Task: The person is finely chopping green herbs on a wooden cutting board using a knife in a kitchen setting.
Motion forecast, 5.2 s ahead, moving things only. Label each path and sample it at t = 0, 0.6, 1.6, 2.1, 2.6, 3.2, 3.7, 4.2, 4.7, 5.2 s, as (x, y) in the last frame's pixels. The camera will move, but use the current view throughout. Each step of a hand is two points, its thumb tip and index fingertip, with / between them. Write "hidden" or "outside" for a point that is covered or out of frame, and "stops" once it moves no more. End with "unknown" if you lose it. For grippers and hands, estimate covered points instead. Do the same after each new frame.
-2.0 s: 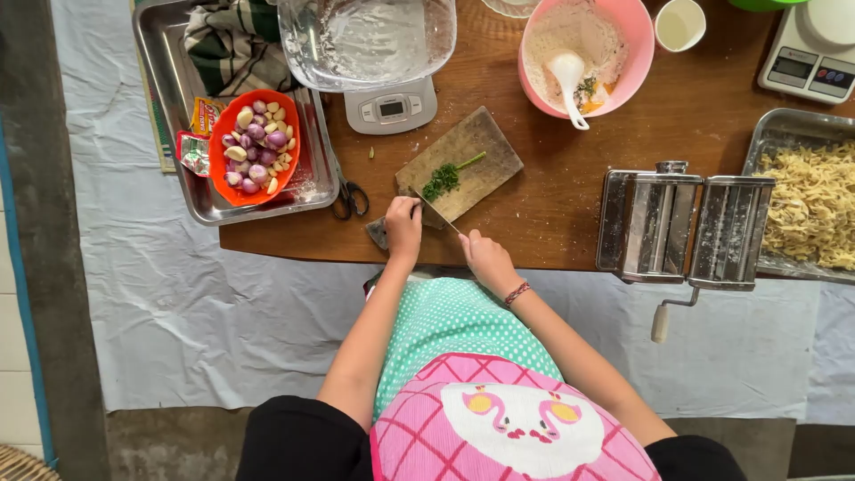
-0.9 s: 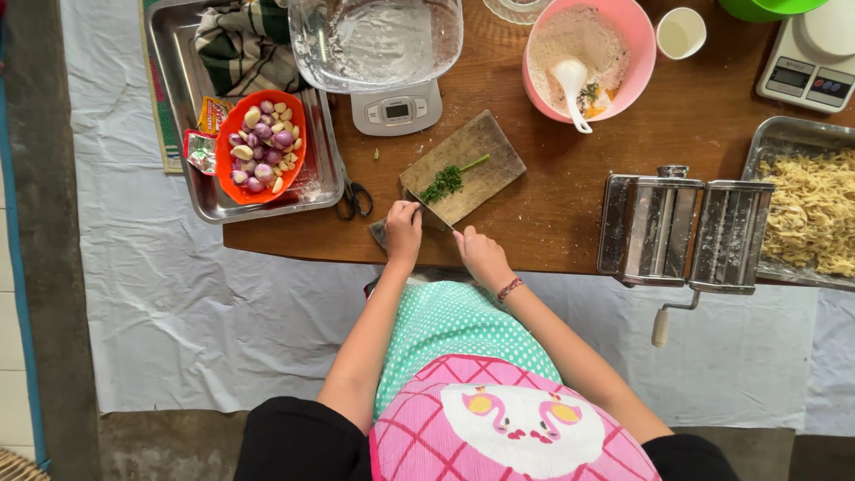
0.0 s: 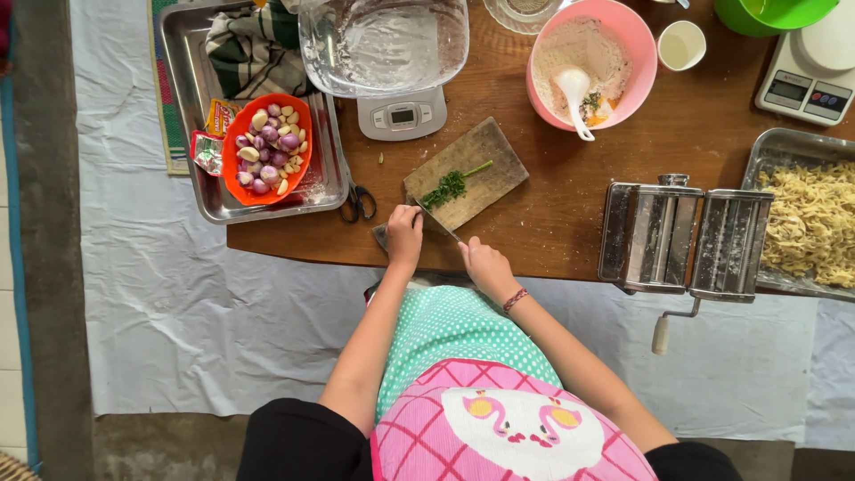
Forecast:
small kitchen knife: (446, 230) (441, 225) (440, 225) (440, 225) (444, 224) (489, 204) (492, 204) (483, 200) (478, 197) (473, 195)
left hand: (419, 215)/(421, 210) (418, 216)/(420, 213) (414, 212)/(416, 208) (414, 210)/(416, 207) (415, 208)/(410, 202) (434, 195)/(429, 182) (435, 189)/(442, 155) (445, 182)/(449, 170) (447, 184)/(450, 179) (452, 187)/(452, 184)
right hand: (458, 247)/(473, 258) (453, 243)/(469, 252) (450, 238)/(466, 249) (451, 238)/(467, 249) (456, 238)/(471, 248) (502, 226)/(507, 247) (504, 225)/(509, 246) (495, 221)/(499, 241) (488, 214)/(495, 235) (483, 213)/(491, 231)

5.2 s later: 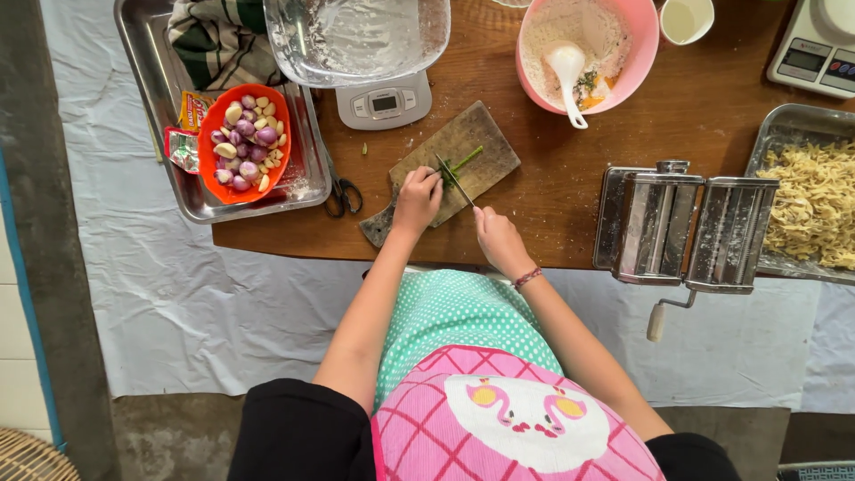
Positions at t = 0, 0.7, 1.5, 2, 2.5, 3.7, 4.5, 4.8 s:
small kitchen knife: (462, 191) (458, 200) (453, 192) (451, 192) (452, 196) (450, 202) (457, 212) (471, 200)
left hand: (441, 181)/(441, 178) (435, 185)/(439, 182) (435, 185)/(437, 183) (438, 194)/(436, 184) (431, 185)/(435, 184) (423, 187)/(429, 186) (421, 187)/(425, 181) (422, 189)/(425, 143)
right hand: (472, 211)/(482, 228) (468, 220)/(481, 232) (461, 210)/(473, 225) (460, 210)/(473, 224) (462, 217)/(475, 230) (461, 222)/(473, 235) (466, 230)/(477, 246) (483, 221)/(488, 241)

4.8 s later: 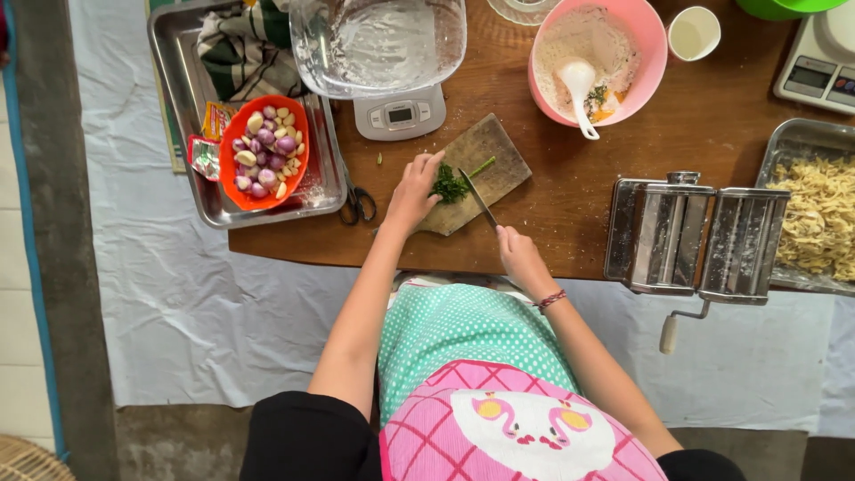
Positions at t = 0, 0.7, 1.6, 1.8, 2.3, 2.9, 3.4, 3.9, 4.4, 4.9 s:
small kitchen knife: (485, 210) (483, 210) (456, 205) (461, 213) (459, 211) (455, 208) (457, 208) (462, 218) stops
left hand: (437, 199)/(441, 154) (438, 197)/(443, 193) (441, 197)/(446, 197) (442, 197)/(443, 197) (444, 201)/(444, 198) (437, 199)/(438, 200) (435, 196)/(433, 198) stops
right hand: (497, 231)/(501, 250) (494, 233)/(489, 255) (462, 223)/(472, 236) (469, 231)/(480, 246) (465, 227)/(477, 242) (462, 227)/(475, 238) (464, 228)/(477, 240) (470, 239)/(483, 252) stops

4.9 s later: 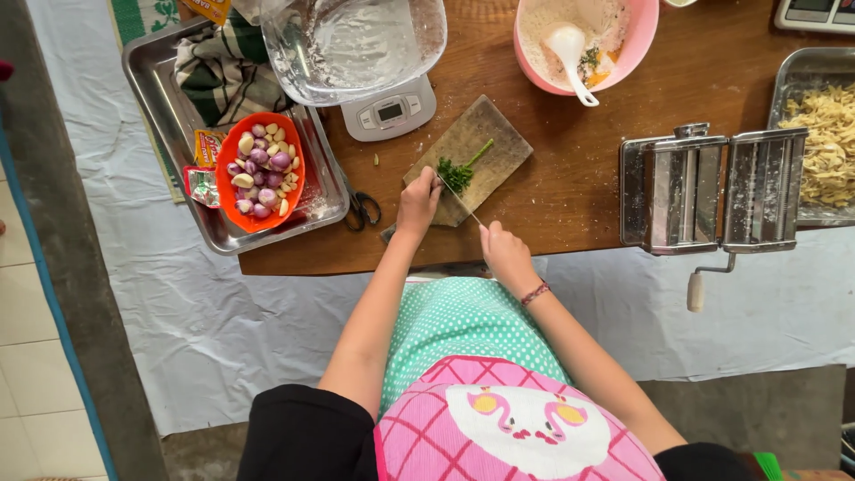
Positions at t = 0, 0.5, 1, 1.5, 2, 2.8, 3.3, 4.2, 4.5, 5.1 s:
small kitchen knife: (468, 210) (467, 209) (464, 210) (459, 206) (458, 209) (470, 202) (476, 202) (465, 196) (468, 200) (508, 181)
left hand: (439, 188)/(433, 187) (438, 187)/(433, 188) (437, 189)/(431, 187) (435, 188)/(429, 184) (433, 191)/(433, 182) (435, 189)/(433, 186) (441, 183)/(448, 156) (446, 181)/(448, 177) (445, 179)/(446, 176) (484, 150)/(482, 137)
right hand: (476, 231)/(491, 242) (476, 231)/(490, 241) (476, 232)/(489, 243) (472, 229)/(486, 237) (468, 228)/(483, 238) (480, 222)/(490, 238) (485, 223)/(492, 240) (475, 218)/(485, 231) (478, 220)/(487, 235) (518, 204)/(514, 225)

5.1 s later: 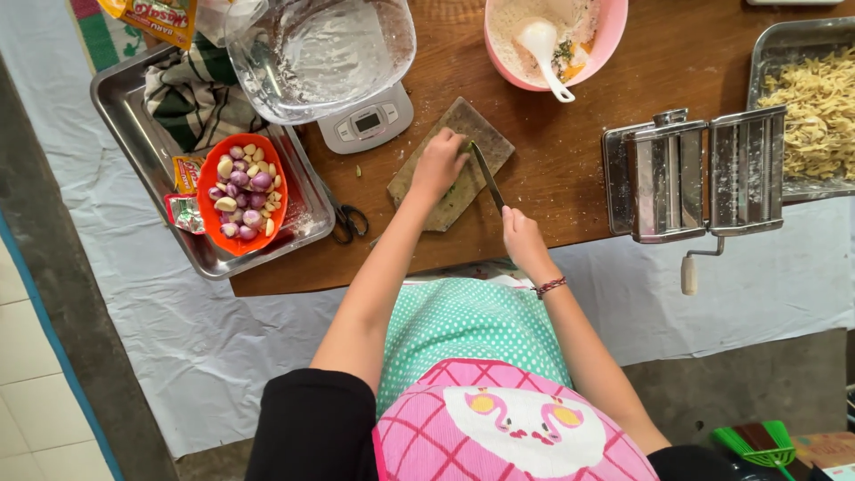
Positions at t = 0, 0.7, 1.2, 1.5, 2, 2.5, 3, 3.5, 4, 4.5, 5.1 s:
small kitchen knife: (493, 187) (489, 188) (462, 202) (456, 217) (459, 210) (450, 216) (445, 211) (444, 214) (439, 209) (440, 213) (442, 217)
green herb stalk: (468, 147) (427, 152) (416, 189) hidden hidden hidden hidden hidden hidden hidden hidden
left hand: (467, 157)/(464, 143) (429, 157)/(425, 151) (412, 193)/(416, 188) (424, 200)/(417, 186) (419, 195)/(418, 185) (417, 193)/(419, 190) stops
right hand: (505, 210)/(503, 230) (502, 212)/(500, 233) (476, 221)/(482, 242) (469, 238)/(478, 257) (471, 231)/(481, 246) (463, 237)/(477, 248) (458, 232)/(474, 241) (455, 234)/(471, 244) (451, 227)/(466, 235) (452, 233)/(467, 239) (455, 237)/(470, 244)

